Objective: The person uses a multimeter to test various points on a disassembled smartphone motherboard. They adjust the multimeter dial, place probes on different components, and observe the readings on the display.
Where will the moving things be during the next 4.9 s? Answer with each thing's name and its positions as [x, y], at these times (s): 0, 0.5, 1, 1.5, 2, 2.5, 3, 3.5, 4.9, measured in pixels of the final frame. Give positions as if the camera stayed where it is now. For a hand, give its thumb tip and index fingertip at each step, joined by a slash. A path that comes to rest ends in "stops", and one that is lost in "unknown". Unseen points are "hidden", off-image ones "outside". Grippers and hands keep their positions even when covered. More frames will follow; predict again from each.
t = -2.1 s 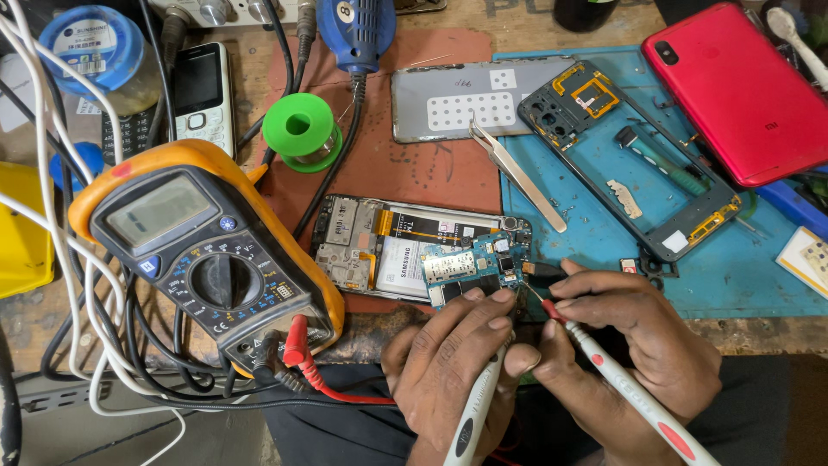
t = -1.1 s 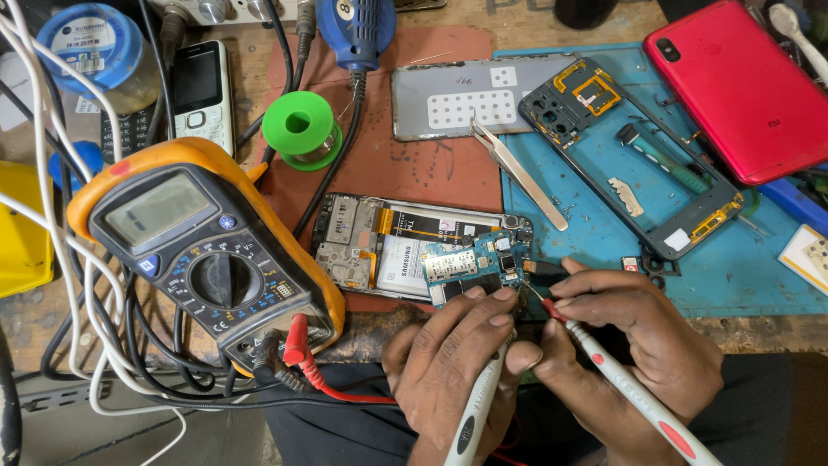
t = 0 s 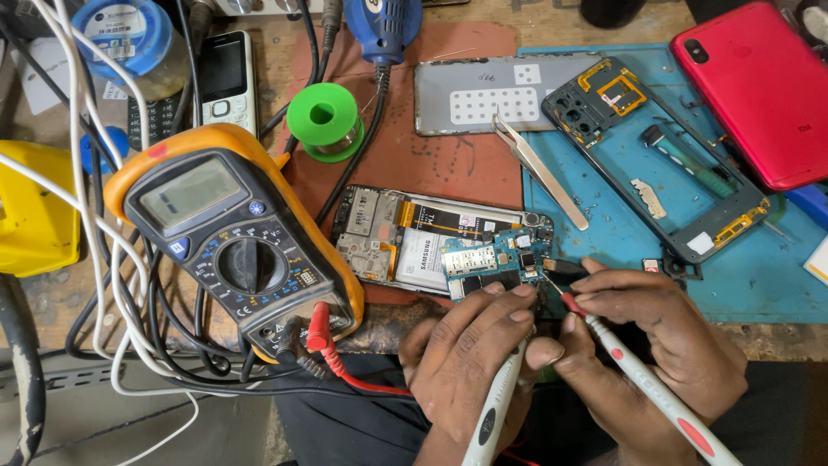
black and white multimeter probe: [501, 391] [501, 391] [496, 395] [491, 398] [489, 403] [489, 404] [490, 400] [495, 403] [499, 402]
left hand: [553, 335]/[522, 319] [548, 331]/[523, 315] [556, 339]/[517, 320] [551, 344]/[511, 325] stops
right hand: [551, 324]/[589, 299] [553, 337]/[590, 300] [550, 339]/[588, 302] [545, 347]/[586, 307] [546, 337]/[583, 305] [541, 336]/[579, 308] [538, 342]/[575, 305] [529, 354]/[562, 305] [561, 358]/[593, 317]

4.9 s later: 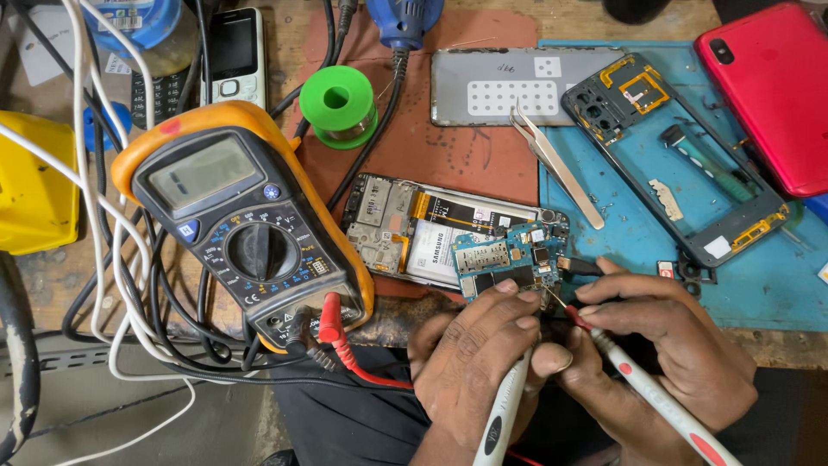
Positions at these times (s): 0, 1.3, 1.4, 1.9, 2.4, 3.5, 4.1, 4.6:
red and white multimeter probe: [646, 387] [673, 374] [671, 376] [658, 380] [658, 386] [657, 389] stops
black and white multimeter probe: [507, 400] [527, 388] [526, 389] [491, 409] [478, 393] [471, 391] stops
left hand: [564, 347]/[527, 324] [561, 337]/[536, 313] [557, 334]/[534, 314] [546, 337]/[501, 315] [519, 310]/[479, 298] [517, 311]/[477, 299] [513, 313]/[475, 296] [510, 315]/[471, 299]
right hand: [568, 357]/[603, 317] [615, 361]/[632, 304] [608, 360]/[620, 298] [586, 365]/[614, 311] [584, 359]/[615, 313] [579, 362]/[606, 311] [577, 361]/[610, 310] [568, 367]/[599, 314]

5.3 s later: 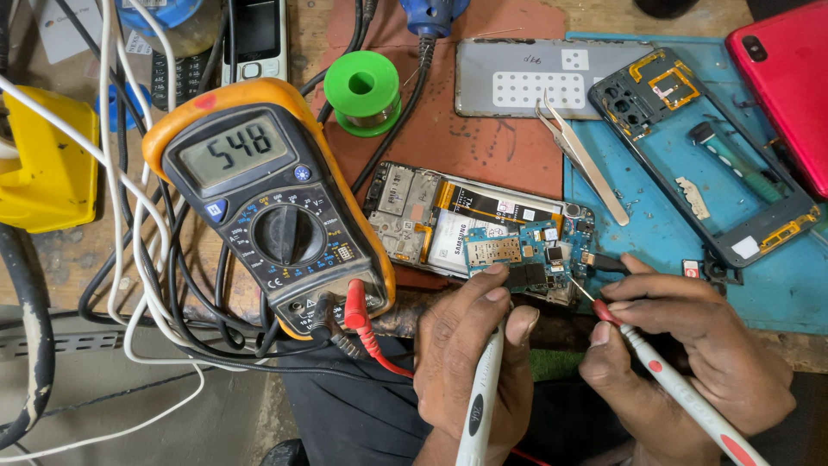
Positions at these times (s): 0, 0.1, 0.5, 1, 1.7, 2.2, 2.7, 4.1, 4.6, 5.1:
red and white multimeter probe: [674, 384] [675, 384] [674, 384] [675, 379] [676, 391] [677, 392] [670, 384] [681, 314] [658, 319] [645, 320]
right hand: [598, 358]/[635, 312] [599, 358]/[635, 309] [596, 347]/[637, 307] [596, 333]/[632, 304] [590, 365]/[626, 312] [591, 356]/[628, 311] [585, 342]/[618, 295] [579, 276]/[612, 236] [572, 286]/[600, 247] [570, 275]/[595, 241]

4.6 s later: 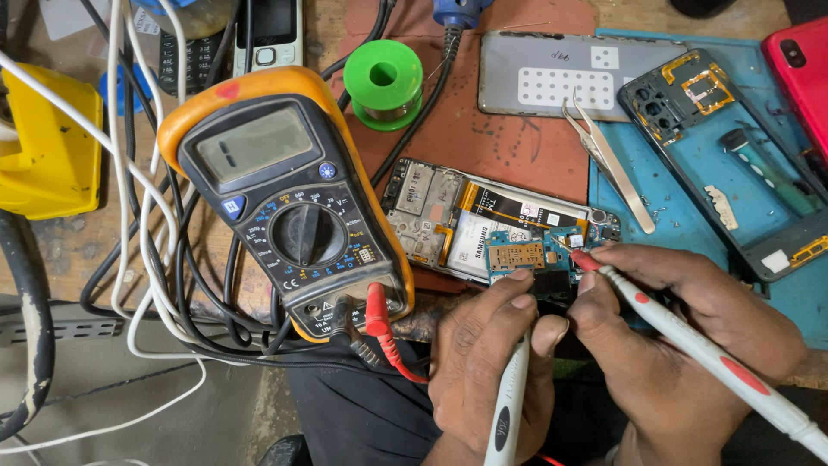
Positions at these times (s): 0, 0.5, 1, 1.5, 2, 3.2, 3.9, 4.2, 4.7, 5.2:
red and white multimeter probe: [679, 331] [667, 332] [664, 335] [682, 355] [687, 355] [620, 340] [617, 341] [731, 343] [708, 372] [672, 341]
black and white multimeter probe: [510, 393] [510, 391] [508, 393] [508, 392] [508, 394] [506, 393] [506, 393] [505, 393] [497, 399] [488, 413]
left hand: [565, 312]/[524, 296] [562, 313]/[522, 298] [558, 312]/[521, 298] [557, 313]/[521, 299] [560, 315]/[523, 300] [556, 313]/[518, 297] [557, 312]/[518, 296] [556, 316]/[518, 297] [558, 333]/[515, 313] [546, 364]/[507, 334]
right hand: [589, 292]/[620, 254] [589, 281]/[617, 248] [579, 289]/[609, 252] [603, 337]/[626, 293] [581, 309]/[614, 265] [547, 316]/[568, 253] [549, 321]/[571, 256] [655, 296]/[680, 278] [635, 321]/[666, 301] [605, 291]/[660, 257]

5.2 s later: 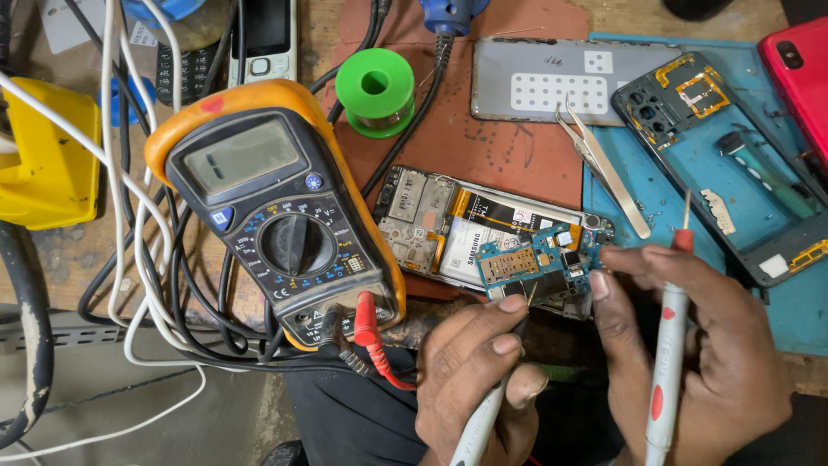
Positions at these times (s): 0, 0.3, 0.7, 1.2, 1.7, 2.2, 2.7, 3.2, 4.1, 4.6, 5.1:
red and white multimeter probe: [669, 347] [788, 386] [671, 411] [658, 409] [645, 403] [639, 407] [658, 411] [651, 405] [651, 403] [642, 405] [641, 409]
black and white multimeter probe: [481, 421] [480, 437] [495, 441] [504, 432] [496, 426] [479, 419] [475, 421] [475, 420] [468, 424] [478, 414] [473, 418]
left hand: [539, 371]/[501, 341] [540, 409]/[498, 367] [552, 411]/[517, 366] [563, 391]/[519, 363] [561, 378]/[515, 354] [533, 368]/[497, 340] [534, 364]/[500, 337] [528, 368]/[492, 342] [505, 356]/[479, 341] [530, 375]/[506, 343] [524, 376]/[502, 347]
right hand: [601, 296]/[656, 263] [637, 338]/[704, 316] [590, 370]/[627, 324] [574, 377]/[608, 326] [565, 371]/[598, 320] [537, 356]/[586, 319] [567, 341]/[604, 313] [569, 338]/[606, 307] [572, 339]/[616, 301] [564, 337]/[596, 316] [552, 350]/[591, 322]

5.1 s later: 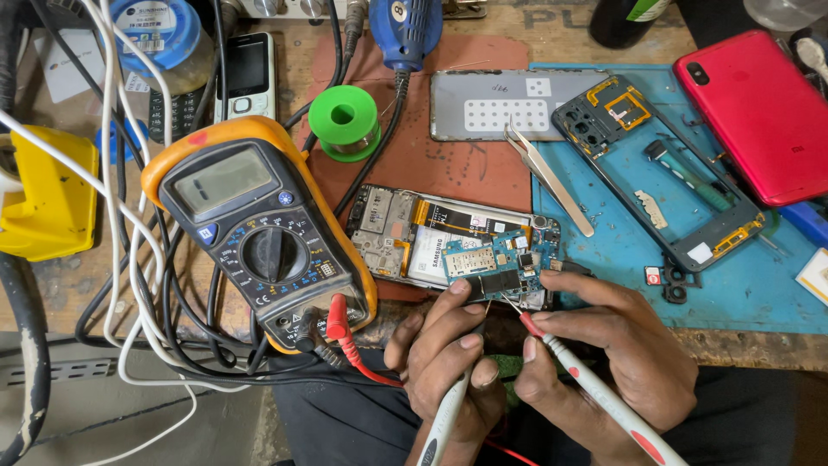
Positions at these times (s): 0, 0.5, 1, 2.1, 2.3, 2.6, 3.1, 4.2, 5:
right hand: [515, 341]/[547, 313] [512, 341]/[542, 311] [510, 347]/[545, 314] [511, 339]/[542, 312] [506, 348]/[542, 312] [502, 352]/[540, 314] [512, 346]/[544, 318] stops

